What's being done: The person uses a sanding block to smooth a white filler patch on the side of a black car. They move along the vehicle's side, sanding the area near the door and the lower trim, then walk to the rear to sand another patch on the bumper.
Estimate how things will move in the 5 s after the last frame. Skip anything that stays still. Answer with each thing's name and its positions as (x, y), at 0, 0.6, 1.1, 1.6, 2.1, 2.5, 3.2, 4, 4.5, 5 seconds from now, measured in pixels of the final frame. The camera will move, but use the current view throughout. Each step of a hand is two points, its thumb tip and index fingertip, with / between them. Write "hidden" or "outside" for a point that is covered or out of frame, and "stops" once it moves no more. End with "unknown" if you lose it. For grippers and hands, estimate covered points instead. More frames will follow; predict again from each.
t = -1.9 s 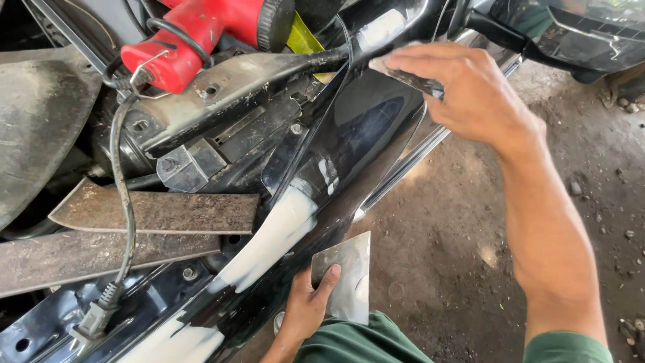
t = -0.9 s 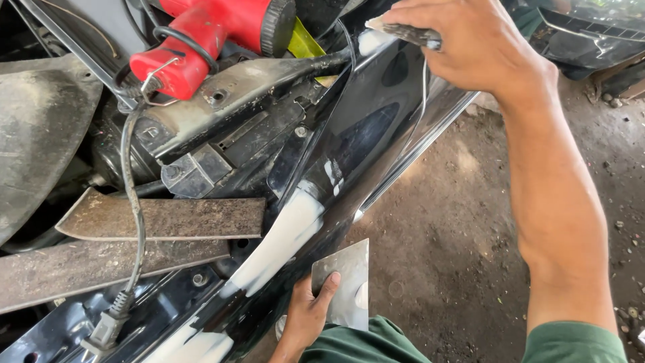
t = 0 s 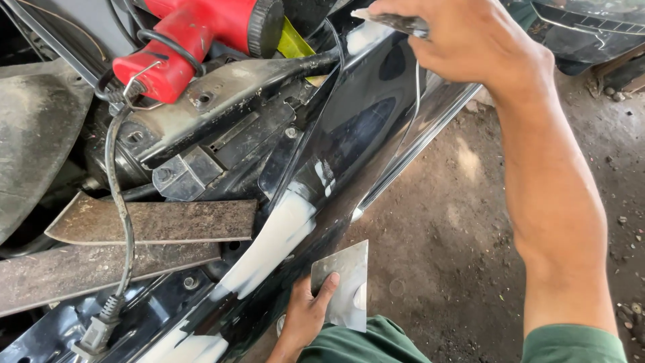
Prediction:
large metal putty plate: (344, 284) (346, 282) (347, 287) (343, 285) (339, 285) (358, 249) (369, 259) (377, 250) (410, 300) (421, 297)
small filler-smeared metal spreader: (389, 20) (414, 79) (387, 15) (382, 28) (394, 88) (404, 268) (388, 283) (443, 258) (463, 324) (415, 359)
left hand: (335, 275)/(333, 267) (339, 274)/(337, 266) (341, 278)/(339, 273) (335, 277)/(334, 272) (331, 278)/(331, 274) (349, 249)/(356, 244) (367, 274)/(363, 272) (367, 244)/(368, 240) (403, 284)/(400, 286) (414, 282)/(416, 284)
right hand: (400, 37)/(369, 7) (424, 100)/(398, 76) (419, 29)/(382, 0) (417, 40)/(366, 19) (416, 113)/(385, 82) (425, 291)/(393, 278) (399, 313)/(375, 291) (441, 291)/(441, 250) (490, 345)/(478, 316) outside/(423, 352)

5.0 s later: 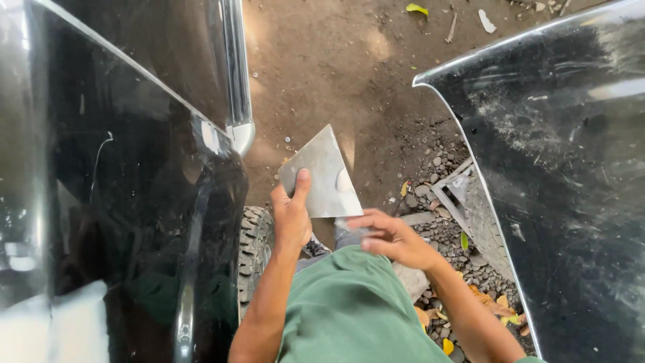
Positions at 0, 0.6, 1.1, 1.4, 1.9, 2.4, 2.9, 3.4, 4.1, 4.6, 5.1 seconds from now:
large metal putty plate: (321, 177) (308, 194) (284, 221) (259, 232) (251, 256) (252, 256) (253, 256) (254, 255) (253, 257) (248, 215) (245, 214)
small filler-smeared metal spreader: (353, 232) (341, 222) (336, 209) (308, 188) (215, 126) (219, 144) (210, 123) (222, 153) (212, 150) (291, 200) (282, 193)
left hand: (302, 175)/(309, 170) (303, 201)/(300, 188) (271, 214)/(276, 211) (249, 229)/(254, 226) (242, 254)/(247, 255) (243, 256)/(249, 256) (244, 255)/(249, 255) (243, 254)/(249, 254) (245, 257)/(251, 257) (231, 213)/(234, 209) (236, 213)/(237, 216)
right hand: (372, 238)/(356, 218) (349, 247)/(328, 228) (354, 237)/(329, 223) (324, 209)/(297, 195) (220, 133)/(210, 119) (221, 153)/(212, 135) (214, 135)/(206, 116) (221, 159)/(212, 139) (210, 161)/(205, 138) (308, 224)/(284, 207) (309, 211)/(279, 205)

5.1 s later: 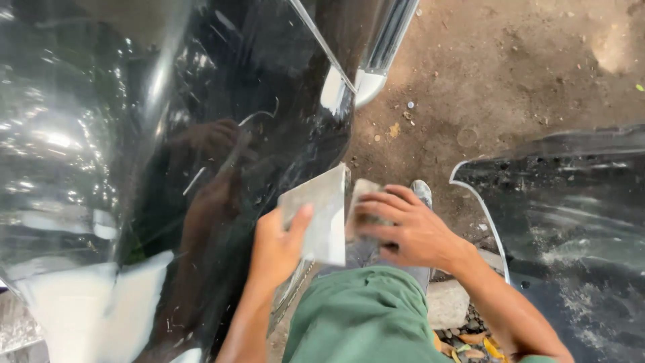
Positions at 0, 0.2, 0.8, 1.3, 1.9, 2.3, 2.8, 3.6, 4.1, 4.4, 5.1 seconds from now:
large metal putty plate: (316, 214) (297, 243) (295, 240) (296, 199) (405, 281) outside outside outside (325, 359) outside outside
small filler-smeared metal spreader: (366, 209) (363, 146) (348, 91) (335, 122) outside outside outside outside (366, 328) (367, 334) (368, 351)
left hand: (308, 211)/(309, 208) (286, 239)/(288, 235) (287, 242)/(290, 238) (282, 218)/(284, 209) (400, 279)/(404, 250) outside outside outside outside/(330, 343) unknown
right hand: (383, 243)/(355, 222) (366, 164)/(356, 136) (344, 107)/(345, 82) (332, 139)/(336, 112) outside outside outside outside outside outside outside

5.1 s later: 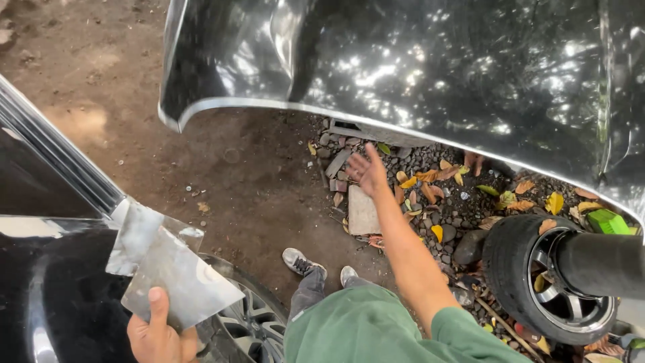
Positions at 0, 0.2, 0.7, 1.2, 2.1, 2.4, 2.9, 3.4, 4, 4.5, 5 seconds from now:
large metal putty plate: (179, 279) (162, 267) (139, 246) (189, 245) (124, 217) (132, 250) (131, 285) (106, 291) stops
small filler-smeared metal spreader: (139, 234) (121, 221) (97, 203) (148, 206) (182, 223) (178, 234) (171, 267) (94, 204) (67, 215) (82, 234) (69, 216)
left hand: (158, 288)/(162, 270) (142, 275)/(145, 258) (116, 254)/(123, 239) (164, 253)/(174, 261) (133, 225)/(116, 213) (132, 264)/(129, 260) (113, 291)/(130, 292) (88, 298)/(105, 298) (91, 298)/(112, 296) stops
right hand: (368, 146)/(369, 149) (388, 132)/(391, 135) (381, 196)/(396, 191) (313, 189)/(312, 180) (195, 230)/(164, 230) (202, 248)/(168, 244) (205, 259)/(170, 278) (107, 208)/(89, 200) (75, 218)/(58, 214) (100, 235)/(69, 228) (84, 221)/(59, 215)

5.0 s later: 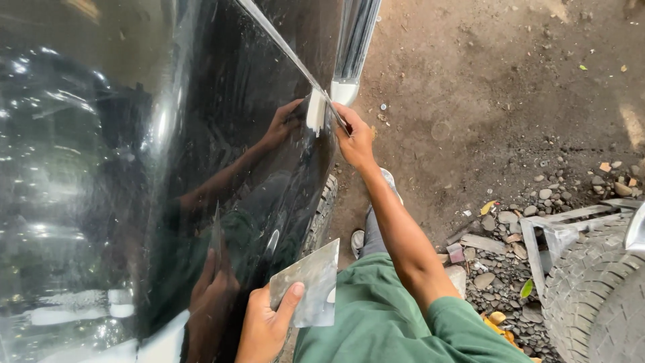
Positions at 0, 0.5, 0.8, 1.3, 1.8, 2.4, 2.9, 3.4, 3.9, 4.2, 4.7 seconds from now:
large metal putty plate: (308, 283) (309, 285) (311, 248) (323, 242) (305, 264) (304, 260) (305, 260) (304, 262) (304, 261) (304, 263) (330, 233)
small filler-smeared metal spreader: (337, 113) (328, 145) (367, 222) (372, 255) (351, 124) (334, 121) (338, 153) (334, 116) (330, 147) (341, 158) (379, 223)
left hand: (300, 287)/(303, 283) (299, 288)/(305, 287) (302, 254)/(303, 244) (316, 241)/(314, 235) (296, 271)/(294, 255) (296, 269)/(294, 253) (296, 268)/(294, 252) (296, 268)/(293, 253) (296, 268)/(294, 252) (297, 268)/(296, 257) (314, 231)/(316, 219)
right hand: (337, 128)/(334, 105) (330, 160)/(326, 132) (377, 241)/(358, 216) (395, 268)/(364, 259) (357, 141)/(348, 115) (338, 136)/(331, 110) (349, 165)/(334, 140) (340, 134)/(331, 103) (328, 153)/(327, 132) (359, 171)/(338, 146) (386, 255)/(371, 234)

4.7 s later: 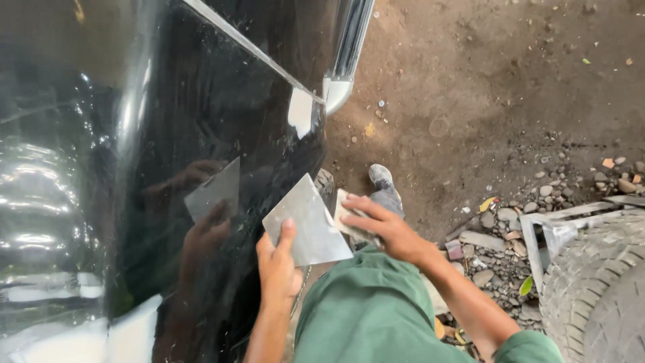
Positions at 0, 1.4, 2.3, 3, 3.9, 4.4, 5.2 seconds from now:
large metal putty plate: (306, 225) (277, 219) (278, 217) (283, 208) (297, 235) (294, 234) (333, 253)
small filler-smeared metal spreader: (354, 216) (321, 124) (322, 120) (351, 178) (328, 102) (333, 109) (374, 198)
left hand: (290, 222)/(294, 211) (272, 231)/(267, 214) (273, 231)/(269, 215) (277, 221)/(271, 207) (286, 234)/(290, 230) (285, 235)/(288, 234) (316, 245)/(321, 232)
right hand: (361, 247)/(345, 225) (323, 136)/(318, 110) (322, 132)/(319, 108) (357, 200)/(343, 172) (329, 111)/(330, 97) (333, 117)/(333, 106) (391, 213)/(379, 185)

